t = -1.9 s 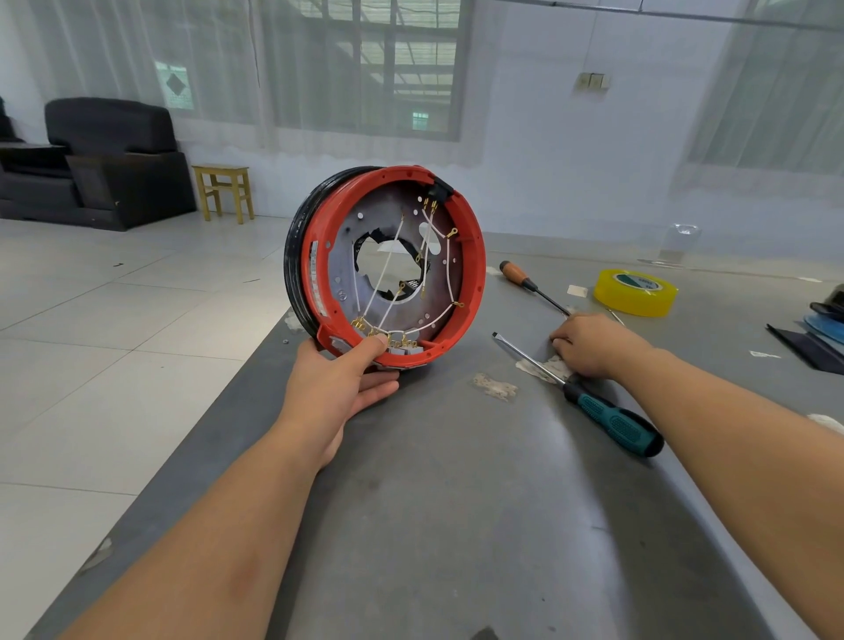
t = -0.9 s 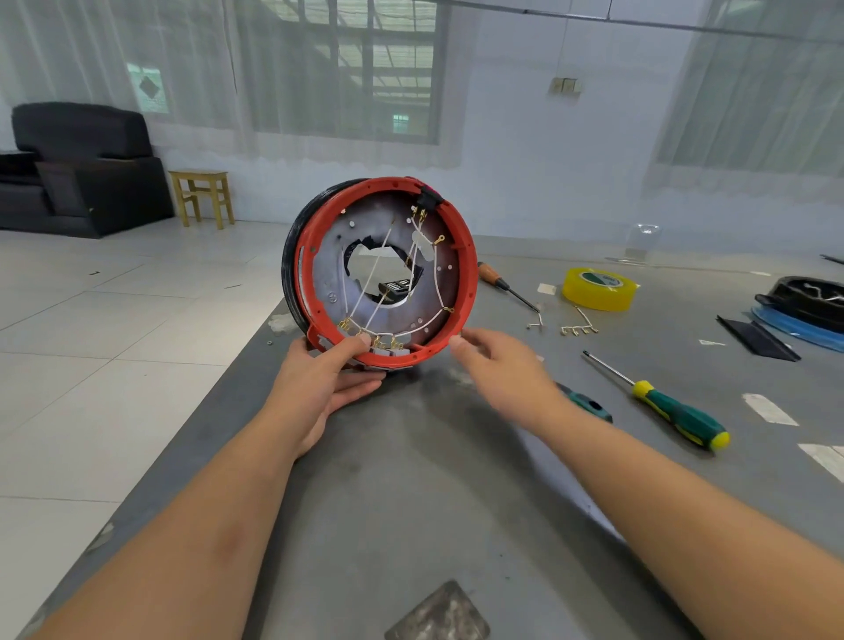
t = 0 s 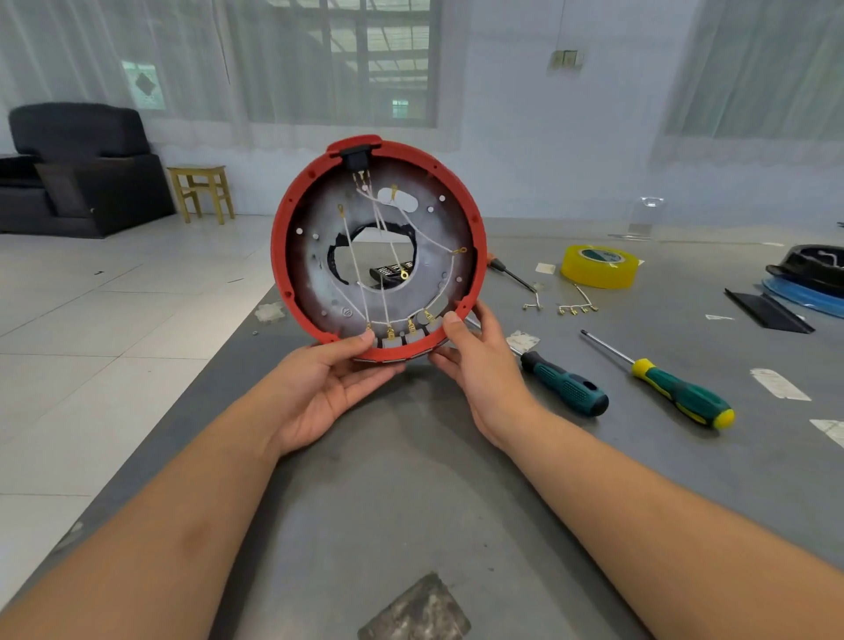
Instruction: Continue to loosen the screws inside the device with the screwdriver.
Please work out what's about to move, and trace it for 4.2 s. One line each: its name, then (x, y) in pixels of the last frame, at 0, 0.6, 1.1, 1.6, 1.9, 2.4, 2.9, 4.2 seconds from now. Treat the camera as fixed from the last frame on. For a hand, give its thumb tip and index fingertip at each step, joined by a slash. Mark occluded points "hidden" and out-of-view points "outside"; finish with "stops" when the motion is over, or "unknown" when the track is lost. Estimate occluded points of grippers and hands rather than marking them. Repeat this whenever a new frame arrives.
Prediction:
round red and black appliance housing: (378, 249) (379, 252) (369, 248) (365, 253) (351, 249) (361, 250) (383, 257) (373, 258)
teal and black screwdriver: (543, 371) (543, 371) (537, 366) (538, 361) (552, 330) (535, 375) (537, 380) (523, 391)
left hand: (375, 340)/(389, 340) (378, 353)/(388, 350) (371, 343)/(372, 338) (362, 317)/(373, 326) (354, 321)/(351, 322) (357, 331)/(357, 335) (364, 331)/(351, 328) (357, 342)/(347, 333)
right hand: (445, 314)/(458, 294) (438, 327)/(437, 304) (536, 376)/(543, 360) (534, 360)/(538, 372) (555, 333)/(543, 354) (537, 380)/(520, 366) (542, 378)/(530, 385) (524, 388)/(511, 394)

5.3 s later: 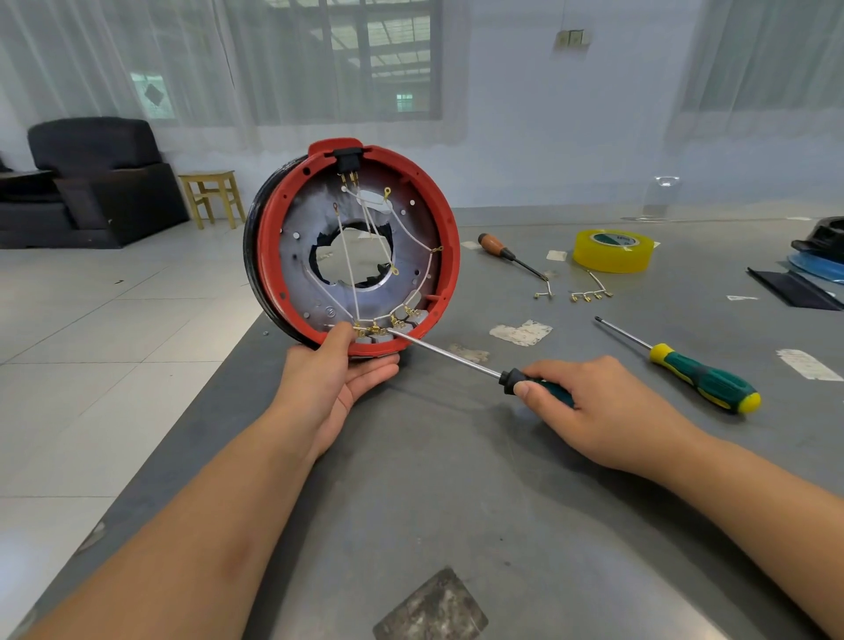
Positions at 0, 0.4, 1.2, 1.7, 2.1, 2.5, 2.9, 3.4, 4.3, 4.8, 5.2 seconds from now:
round red and black appliance housing: (352, 249) (348, 249) (362, 251) (371, 250) (373, 250) (380, 252) (387, 252) (359, 252) (359, 249) (364, 251) (366, 250)
teal and black screwdriver: (518, 383) (570, 328) (565, 355) (569, 363) stops
short white wire with brass terminals: hidden hidden hidden hidden hidden hidden hidden (463, 248) (566, 291) stops
left hand: (357, 336)/(374, 337) (356, 335)/(369, 335) (363, 333)/(358, 330) (366, 335)/(360, 331) (371, 333)/(359, 328) (373, 335)/(354, 323) (379, 332)/(353, 322) (364, 327)/(349, 325) (365, 321)/(335, 323) stops
right hand: (520, 382)/(517, 394) (576, 331)/(562, 332) (557, 346)/(573, 356) (427, 340)/(436, 319) (394, 327)/(386, 318) (385, 326)/(382, 324) (386, 328)/(381, 325) (481, 270)/(473, 274) (547, 290)/(535, 285) (554, 292)/(561, 300) (557, 296)/(566, 289)

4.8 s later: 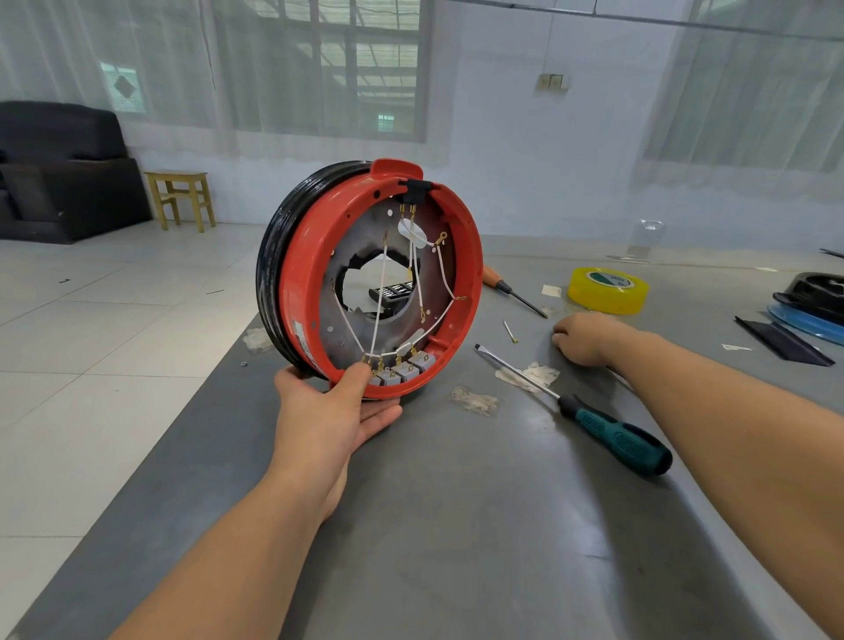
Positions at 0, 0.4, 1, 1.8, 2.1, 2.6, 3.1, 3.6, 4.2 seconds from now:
round red and black appliance housing: (371, 280) (372, 279) (371, 278) (374, 278) (380, 280) (397, 277) (413, 282) stops
left hand: (371, 361)/(333, 356) (369, 363)/(334, 357) (369, 362)/(335, 357) (370, 363)/(336, 355) (372, 362)/(339, 359) (379, 367)/(356, 357) (395, 370)/(402, 375) (399, 389)/(407, 386) (404, 367)/(412, 385)
right hand: (557, 331)/(562, 339) (559, 335)/(566, 327) (508, 334)/(502, 327) (555, 337)/(565, 332) (570, 315)/(573, 316) (461, 365)/(475, 362) (477, 355)/(485, 332) (482, 353)/(478, 336) (479, 354)/(476, 335)

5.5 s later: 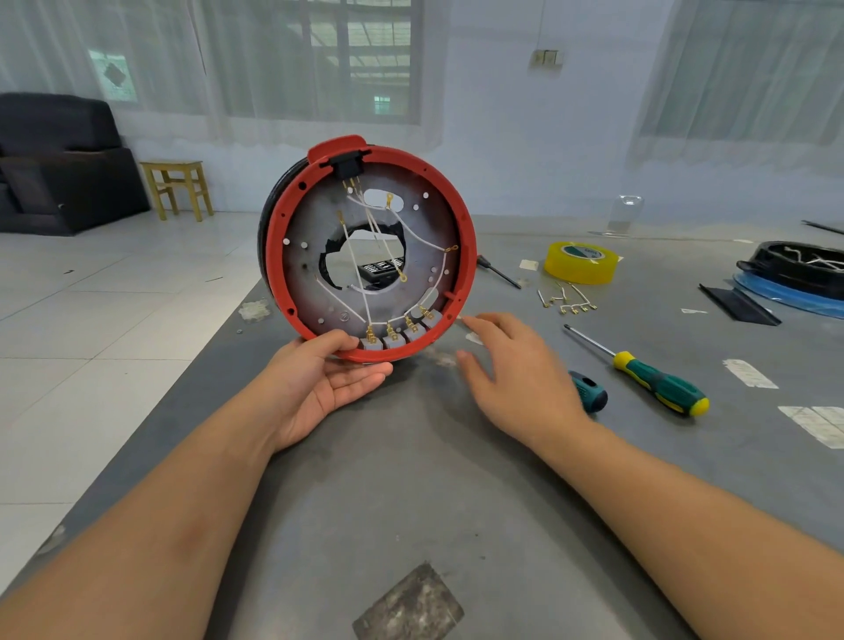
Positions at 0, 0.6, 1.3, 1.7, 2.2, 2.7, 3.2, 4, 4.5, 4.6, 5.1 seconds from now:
round red and black appliance housing: (369, 249) (365, 254) (355, 250) (356, 252) (367, 253) (382, 258) (367, 256) (344, 254) (355, 254) (359, 254) (336, 251)
teal and black screwdriver: (585, 389) (532, 368) (524, 343) (551, 341) (542, 330) (534, 328) (524, 348) (506, 355) (516, 353) (517, 354) (507, 361)
left hand: (360, 345)/(364, 343) (360, 343)/(348, 331) (360, 334)/(337, 327) (359, 335)/(336, 323) (361, 344)/(339, 328) (363, 353)/(342, 324) (350, 348)/(334, 326) (346, 360)/(351, 354) (347, 361)/(334, 343) (347, 361)/(334, 342) (338, 363)/(331, 350)
right hand: (460, 353)/(463, 321) (526, 367)/(533, 368) (540, 344)/(551, 326) (583, 314)/(592, 323) (578, 306)/(575, 311) (562, 299)/(569, 301) (549, 342)/(541, 337) (533, 360)/(530, 344) (543, 353)/(541, 346) (544, 354)/(543, 349) (534, 366)/(533, 355)

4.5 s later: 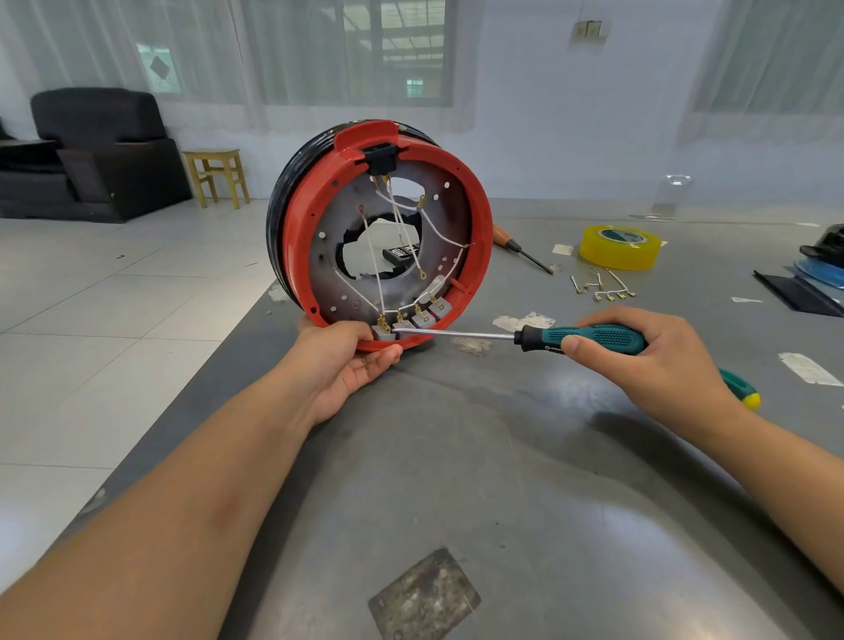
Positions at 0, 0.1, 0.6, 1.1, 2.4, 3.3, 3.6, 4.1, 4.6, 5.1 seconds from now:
round red and black appliance housing: (380, 236) (384, 237) (361, 233) (340, 235) (331, 234) (386, 235) (388, 234) (394, 234) (382, 235) (368, 233)
teal and black screwdriver: (543, 339) (545, 340) (534, 347) (523, 349) (593, 307) (535, 345) (557, 352) stops
long white wire with brass terminals: (374, 263) (374, 263) (374, 263) (374, 263) (374, 263) (374, 263) (374, 263) (356, 254) (362, 251) (533, 238)
left hand: (370, 344)/(358, 326) (370, 344)/(358, 326) (361, 346)/(356, 332) (359, 341)/(372, 334) (359, 329)/(370, 329) (382, 324)/(375, 322) (383, 325)/(378, 323) (388, 321)/(371, 313) (382, 321)/(368, 318) (375, 313)/(362, 319)
right hand: (573, 339)/(571, 333) (574, 341)/(573, 336) (563, 353)/(562, 342) (549, 362)/(550, 343) (619, 312)/(621, 316) (513, 362)/(535, 338) (415, 318)/(420, 311) (387, 306)/(390, 309) (404, 307)/(404, 308) (550, 278)/(541, 286)

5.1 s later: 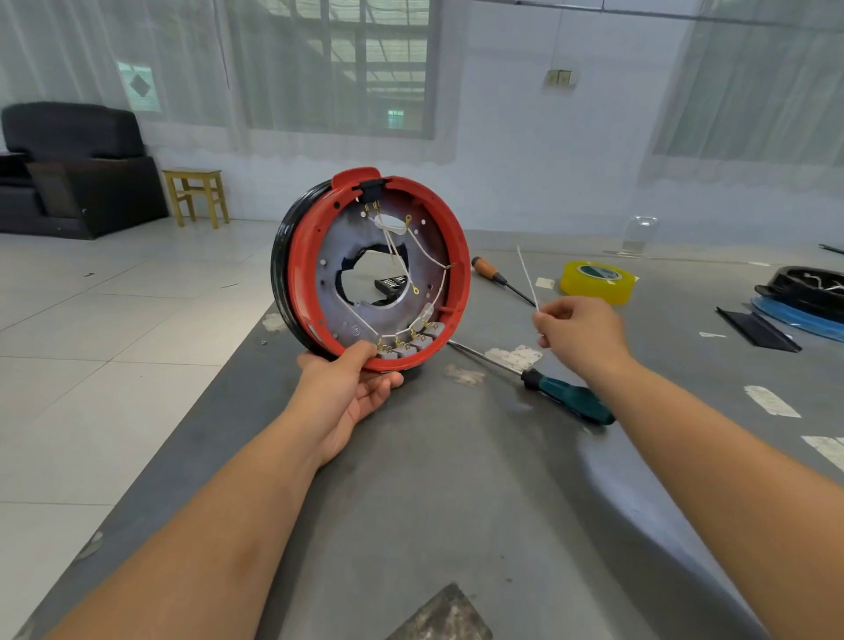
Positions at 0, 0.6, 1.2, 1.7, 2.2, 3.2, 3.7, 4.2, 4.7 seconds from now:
round red and black appliance housing: (371, 269) (371, 270) (374, 270) (375, 270) (411, 268) (432, 264) (420, 270) stops
long white wire with brass terminals: (529, 281) (542, 307) (540, 306) (541, 313) stops
left hand: (376, 346)/(361, 351) (374, 340)/(345, 340) (372, 339)/(346, 343) (373, 338)/(347, 340) (371, 326)/(374, 339) (419, 333)/(428, 345) (413, 344)/(423, 355) (408, 355)/(433, 368) (416, 351)/(436, 364)
right hand: (541, 315)/(533, 323) (555, 324)/(560, 328) (552, 327)/(546, 330) (532, 318)/(535, 312) (483, 311)/(469, 313) (466, 342)/(467, 334) stops

